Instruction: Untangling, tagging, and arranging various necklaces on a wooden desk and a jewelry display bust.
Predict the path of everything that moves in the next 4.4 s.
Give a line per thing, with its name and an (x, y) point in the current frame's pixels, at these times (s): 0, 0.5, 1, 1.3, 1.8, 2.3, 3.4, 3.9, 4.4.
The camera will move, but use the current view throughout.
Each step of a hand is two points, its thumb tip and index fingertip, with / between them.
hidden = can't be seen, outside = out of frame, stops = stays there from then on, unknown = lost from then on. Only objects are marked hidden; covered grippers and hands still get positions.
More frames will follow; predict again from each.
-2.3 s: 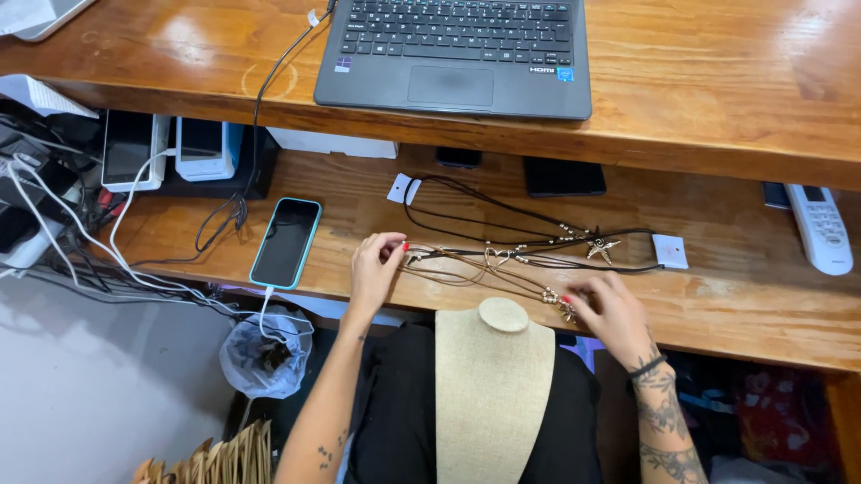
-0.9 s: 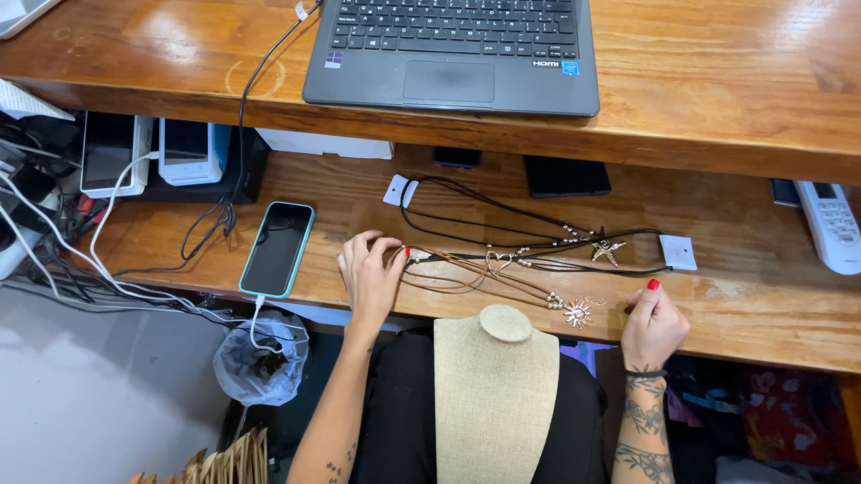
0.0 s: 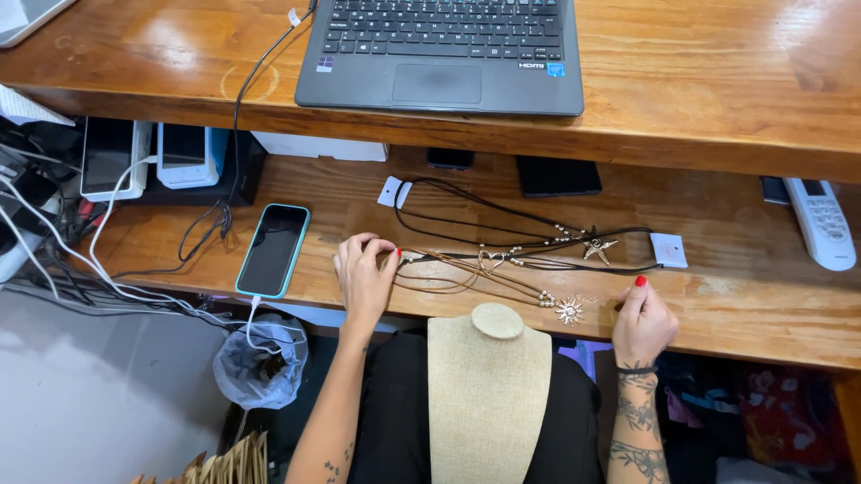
brown cord necklace with sun pendant: (490, 280) (490, 280) (490, 280) (490, 280) (490, 280) (490, 280) (489, 278) (489, 278) (511, 275)
left hand: (397, 254)/(390, 254) (398, 254)/(390, 254) (398, 254)/(390, 254) (398, 254)/(390, 254) (398, 253)/(391, 254) (398, 254)/(392, 253) (396, 254)/(397, 247) (397, 254)/(398, 248) (461, 218)/(466, 205)

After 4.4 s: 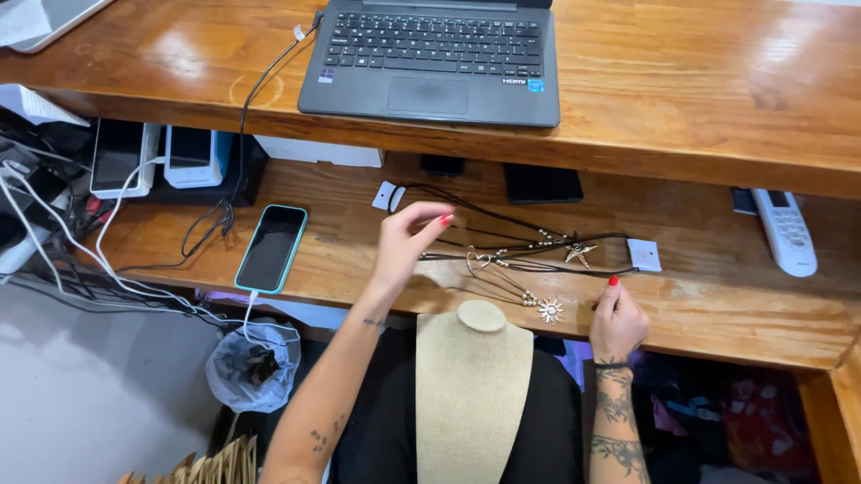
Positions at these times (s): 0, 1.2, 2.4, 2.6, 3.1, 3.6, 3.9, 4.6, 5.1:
brown cord necklace with sun pendant: (492, 273) hidden (481, 408) stops
black cord necklace with heart pendant: (535, 261) (535, 261) (535, 261) (535, 261) (534, 262) (537, 263) (539, 262) (501, 233) (465, 303)
left hand: (447, 220)/(452, 208) outside (474, 299)/(480, 290) (461, 290)/(466, 283) (449, 291)/(456, 290) (448, 292)/(456, 290) (448, 291)/(455, 289) (447, 286)/(454, 287) (406, 342)/(397, 252)
right hand: (614, 278)/(598, 302) outside (504, 306)/(502, 301) (517, 305)/(516, 304) (633, 252)/(669, 266) (631, 253)/(670, 250) (632, 256)/(675, 262) (556, 176)/(570, 165) (538, 245)/(545, 209)

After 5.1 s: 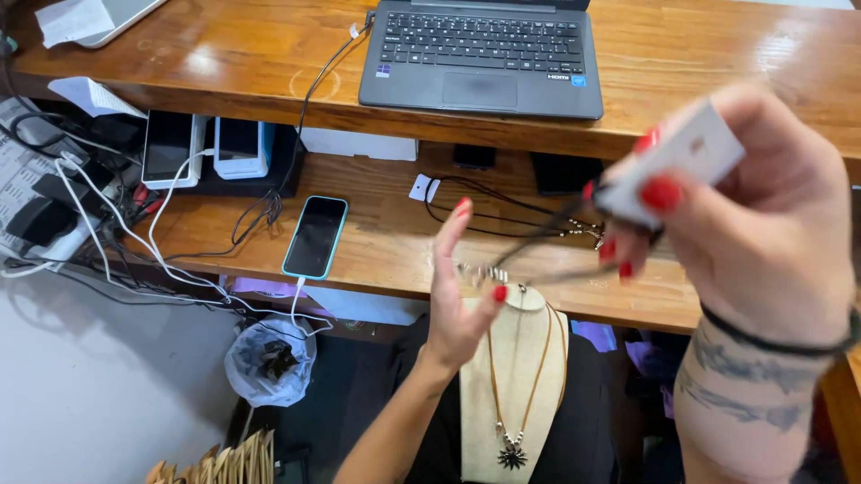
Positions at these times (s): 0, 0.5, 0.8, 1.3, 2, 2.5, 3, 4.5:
black cord necklace with heart pendant: (552, 253) (548, 394) (526, 365) (516, 369) (505, 372) stops
left hand: (497, 289)/(474, 217) (521, 457)/(536, 461) (504, 417)/(534, 426) (505, 432)/(522, 416) (439, 396)/(450, 397) (423, 197)/(408, 181) (428, 194)/(408, 183) (427, 197)/(415, 172)
right hand: (657, 179)/(659, 153) (601, 309)/(596, 296) (540, 259)/(538, 251) (502, 263)/(509, 255) (596, 263)/(586, 269) (607, 281)/(573, 302) (613, 283)/(576, 305) (605, 278)/(569, 300)

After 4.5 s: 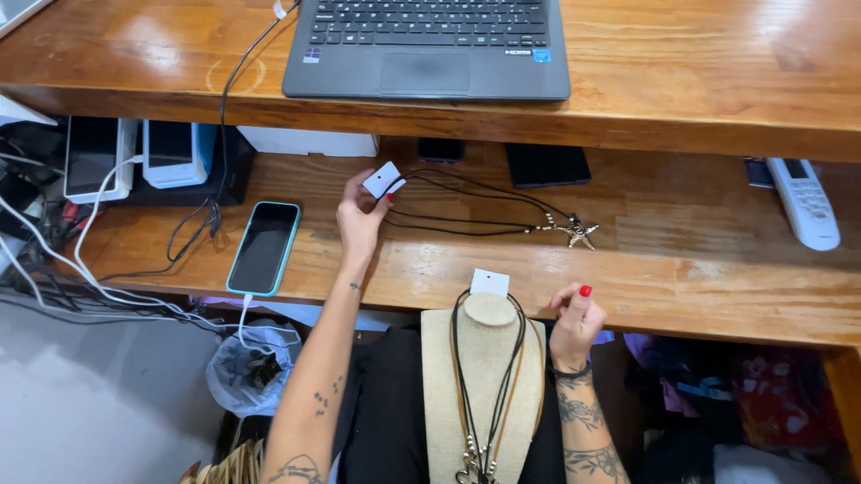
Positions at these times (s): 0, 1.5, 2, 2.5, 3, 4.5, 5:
black cord necklace with starfish pendant: (482, 210) (532, 362) (486, 374) (492, 372) (490, 366) stops
left hand: (389, 200)/(373, 173) (570, 253)/(565, 231) (490, 252)/(488, 246) (488, 254)/(481, 253) (483, 252)/(470, 229) (496, 259)/(476, 230) (496, 259)/(477, 234)
right hand: (588, 287)/(551, 311) outside outside/(451, 451) outside/(489, 436) outside/(496, 447) outside/(526, 474) outside/(521, 473)

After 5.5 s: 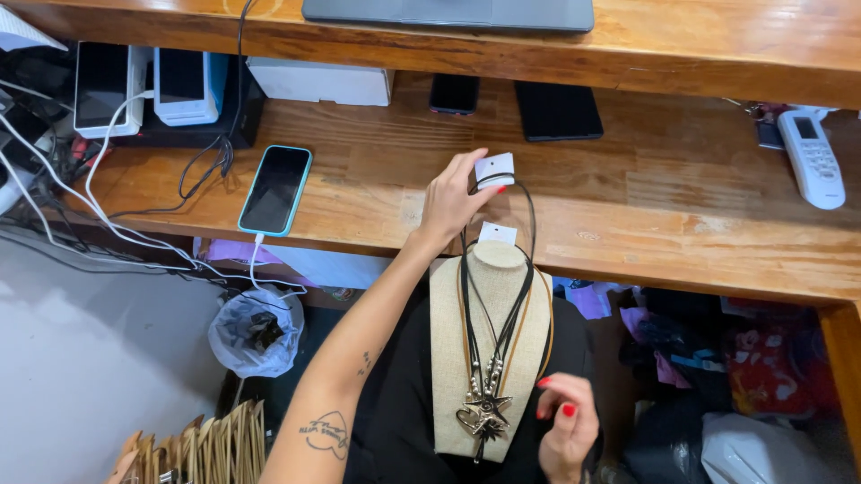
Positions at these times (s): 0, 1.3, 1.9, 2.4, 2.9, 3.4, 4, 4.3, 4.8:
black cord necklace with heart pendant: (494, 339) (494, 339) (494, 339) (494, 339) (494, 339) (492, 335) (495, 338) (515, 350) (525, 226)
black cord necklace with starfish pendant: (498, 296) (542, 198) (520, 177) (535, 175) (527, 172) stops
left hand: (500, 186)/(485, 151) (426, 279)/(443, 291) (426, 198)/(430, 202) (430, 158)/(435, 147) (410, 139)/(413, 133) (482, 212)/(478, 213) (527, 220)/(529, 208) (568, 255)/(561, 248) (449, 90)/(447, 90)
right hand: (569, 399)/(548, 385) (696, 88)/(698, 81) (644, 155)/(641, 154) (637, 173)/(649, 176) (653, 176)/(665, 175) (664, 184)/(666, 178) (648, 187)/(637, 176) (578, 361)/(480, 331) (584, 328)/(563, 327)

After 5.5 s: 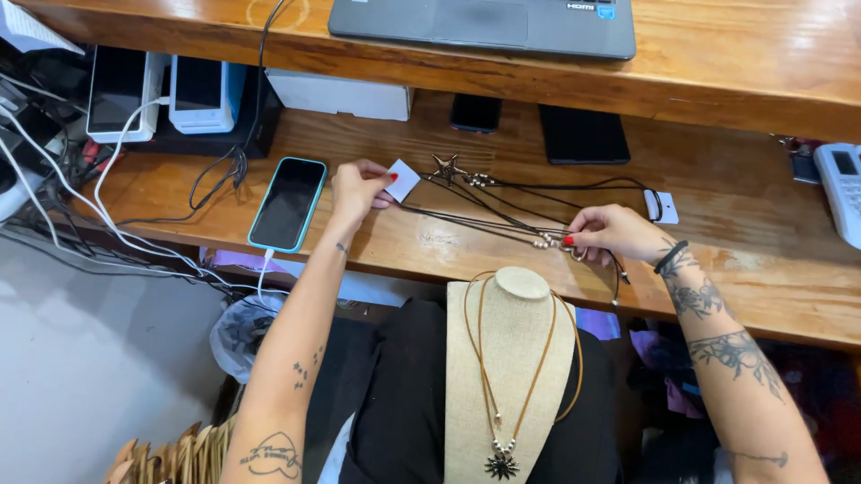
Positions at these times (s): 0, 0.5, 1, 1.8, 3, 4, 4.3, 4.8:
brown cord necklace with sun pendant: (511, 376) (511, 376) (513, 376) (525, 398) (543, 242) stops
left hand: (392, 179)/(389, 172) (370, 162)/(364, 157) (500, 265)/(500, 273) (534, 379)/(573, 325) (493, 238)/(485, 241) (441, 193)/(448, 213) stops
right hand: (570, 244)/(570, 241) (600, 225)/(599, 208) (542, 263)/(526, 258) (542, 321)/(537, 315) (652, 242)/(652, 236) (669, 244)/(671, 241) (657, 245)/(662, 244) (636, 246)/(649, 248)

